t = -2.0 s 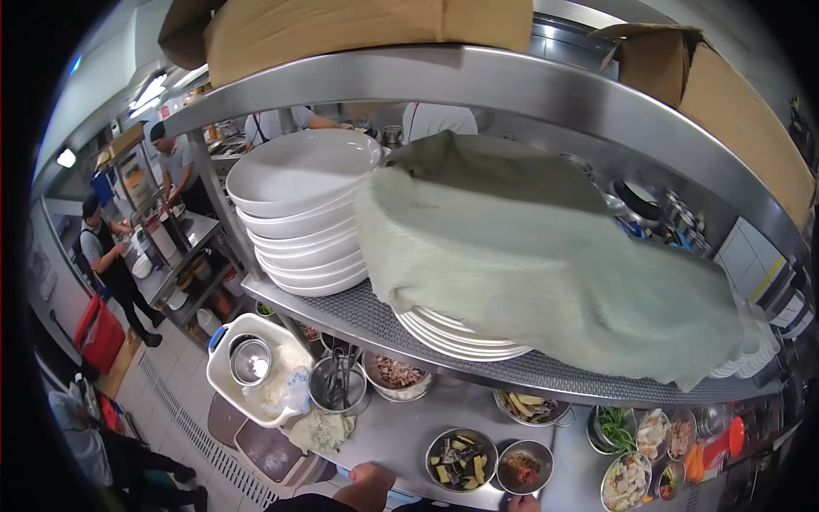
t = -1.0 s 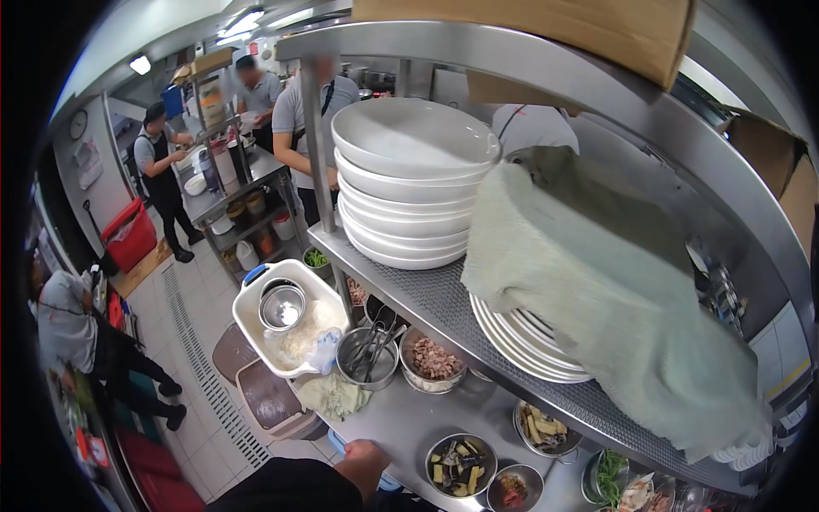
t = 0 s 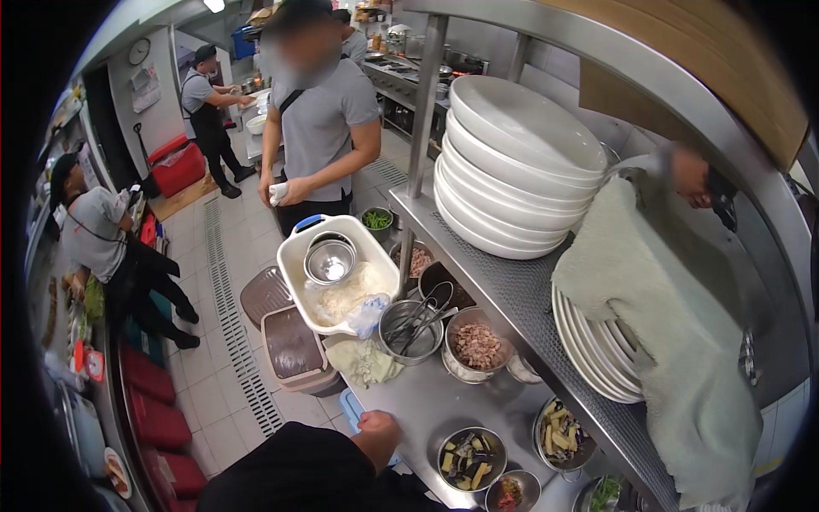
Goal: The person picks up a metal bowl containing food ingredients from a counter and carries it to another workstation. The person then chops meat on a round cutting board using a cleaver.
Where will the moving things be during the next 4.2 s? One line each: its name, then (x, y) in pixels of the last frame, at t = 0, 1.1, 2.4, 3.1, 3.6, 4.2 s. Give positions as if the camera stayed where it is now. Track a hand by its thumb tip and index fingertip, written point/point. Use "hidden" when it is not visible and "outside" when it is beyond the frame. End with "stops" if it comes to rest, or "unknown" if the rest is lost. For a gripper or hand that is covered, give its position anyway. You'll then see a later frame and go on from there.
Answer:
left hand: (362, 418)/(366, 424) (360, 424)/(365, 427) (386, 428)/(379, 426) (383, 438)/(381, 435) (380, 430)/(371, 427) (379, 438)/(378, 436)
right hand: (493, 501)/(493, 505) (500, 472)/(505, 474) (494, 509)/(494, 507) (497, 509)/(492, 511) stops

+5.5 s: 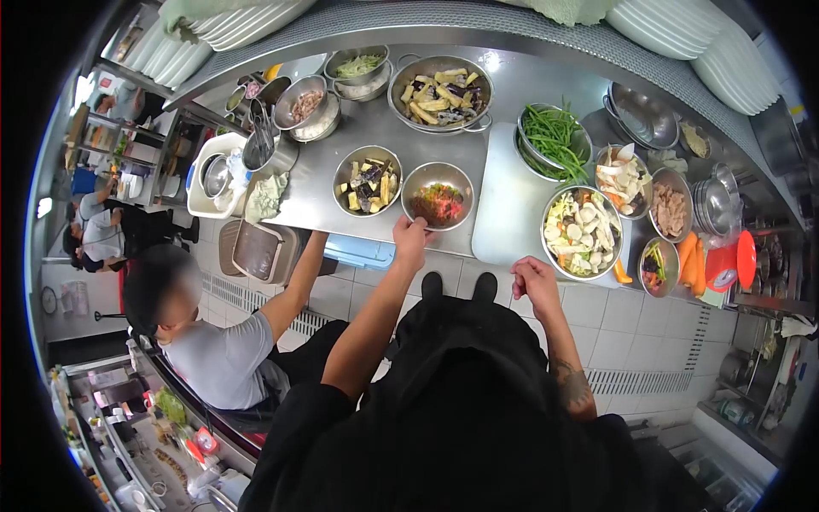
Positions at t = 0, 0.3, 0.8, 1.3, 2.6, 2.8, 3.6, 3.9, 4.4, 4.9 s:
small metal bowl of meat and seasonings: (438, 196) (415, 230) (352, 239) (362, 238) (509, 294) (585, 322) (776, 363) (804, 348) hidden hidden
left hand: (425, 217)/(422, 215) (386, 254)/(383, 258) (323, 277)/(318, 286) (324, 274)/(319, 283) (464, 281)/(450, 279) (552, 307)/(542, 306) (782, 351)/(781, 351) unknown
right hand: (517, 265)/(513, 271) (509, 256)/(503, 262) (443, 246)/(437, 253) (457, 260)/(452, 266) (559, 331)/(549, 337) (620, 365)/(602, 364) (605, 434)/(602, 436) (647, 440)/(644, 444) (695, 435)/(695, 437) (751, 404)/(750, 403)

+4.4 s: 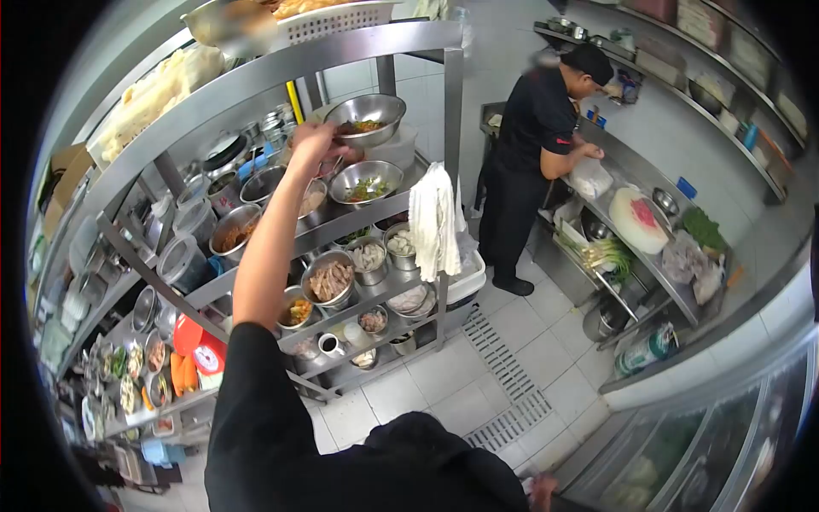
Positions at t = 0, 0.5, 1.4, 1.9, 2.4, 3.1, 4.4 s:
left hand: (333, 123)/(335, 130) (358, 139)/(347, 141) (645, 199)/(639, 194) (638, 192)/(633, 194) (634, 195)/(632, 199) (634, 193)/(631, 192) (632, 190)/(628, 190)
right hand: (525, 478)/(531, 479) (606, 355)/(604, 356) (669, 218)/(672, 218) (672, 226)/(673, 226) (667, 223)/(669, 224) (665, 227)/(667, 226) (661, 213)/(663, 212)

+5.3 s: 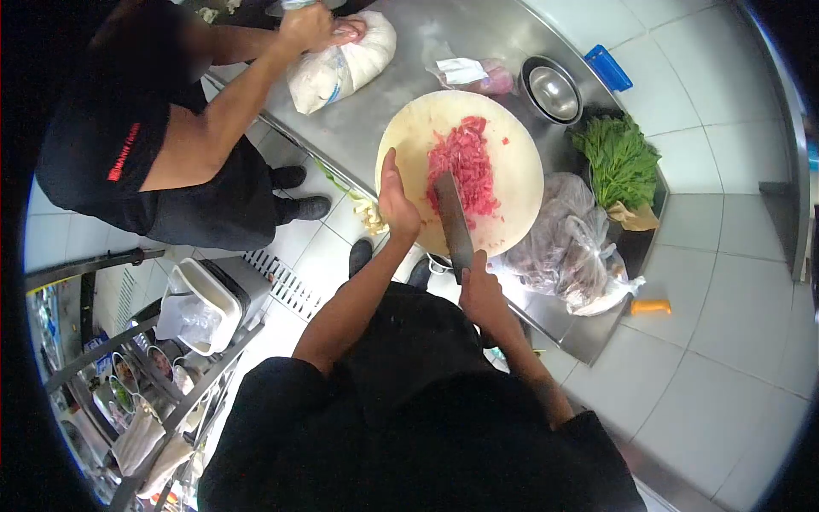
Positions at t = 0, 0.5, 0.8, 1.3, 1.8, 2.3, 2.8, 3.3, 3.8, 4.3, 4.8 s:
steel cleaver: (454, 228) (454, 228) (454, 231) (468, 219) (475, 218) (474, 216) (478, 217) (488, 206) (507, 186) (506, 190) (495, 192)
left hand: (394, 170)/(391, 150) (391, 172)/(388, 152) (392, 171)/(389, 151) (396, 171)/(393, 151) (399, 169)/(398, 150) (403, 169)/(402, 151) stops
right hand: (470, 269)/(483, 257) (470, 272)/(482, 262) (473, 270)/(483, 262) (483, 260)/(493, 250) (492, 254)/(498, 244) (494, 253)/(501, 246) (495, 255)/(503, 245) (503, 248)/(510, 236) (507, 245)/(514, 234) (507, 245)/(515, 233) (495, 244)/(504, 236)

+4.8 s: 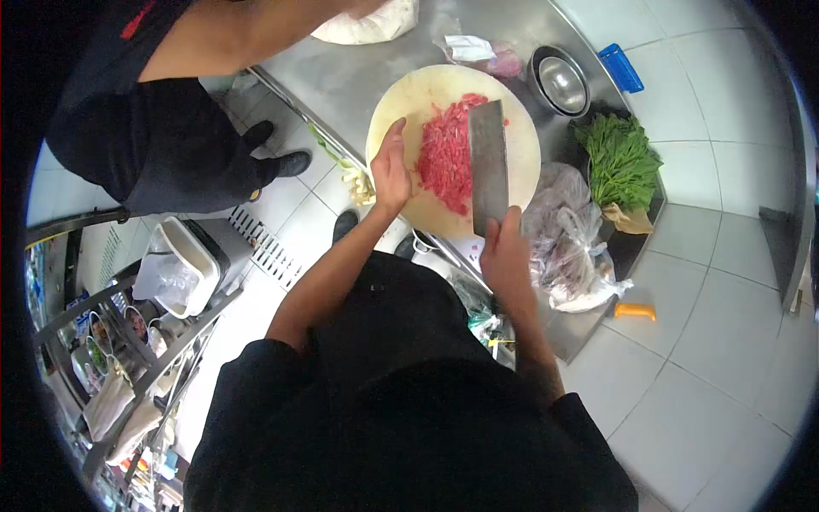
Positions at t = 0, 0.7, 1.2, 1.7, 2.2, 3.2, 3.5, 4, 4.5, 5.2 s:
steel cleaver: (489, 170) (487, 188) (506, 196) (509, 197) (515, 200) (512, 193) (503, 194) (500, 204) (493, 204) (492, 204)
right hand: (483, 225)/(494, 218) (498, 233)/(507, 225) (512, 240)/(520, 232) (518, 243)/(524, 234) (526, 239)/(536, 219) (525, 223)/(532, 211) (509, 236)/(517, 230) (507, 237)/(516, 229) (503, 236)/(510, 226) (506, 238)/(515, 230)

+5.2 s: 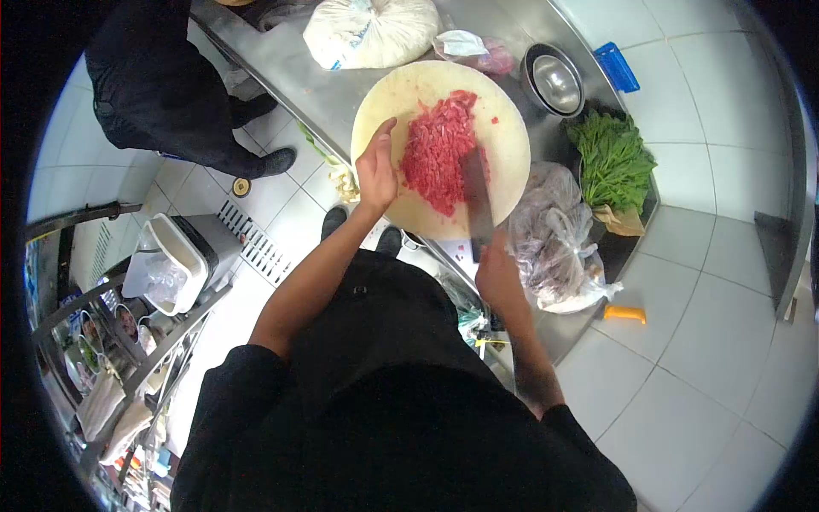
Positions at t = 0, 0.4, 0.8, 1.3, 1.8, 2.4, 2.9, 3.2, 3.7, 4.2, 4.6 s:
steel cleaver: (477, 205) (486, 192) (476, 198) (494, 188) (485, 161) (513, 137) (483, 127) (465, 142) (467, 153) (473, 142) (463, 158)
right hand: (491, 241)/(501, 232) (487, 235)/(497, 227) (491, 234)/(499, 227) (528, 230)/(530, 220) (535, 192)/(538, 180) (544, 173)/(546, 162) (525, 157)/(520, 141) (511, 157)/(507, 143) (517, 168)/(520, 158) stops

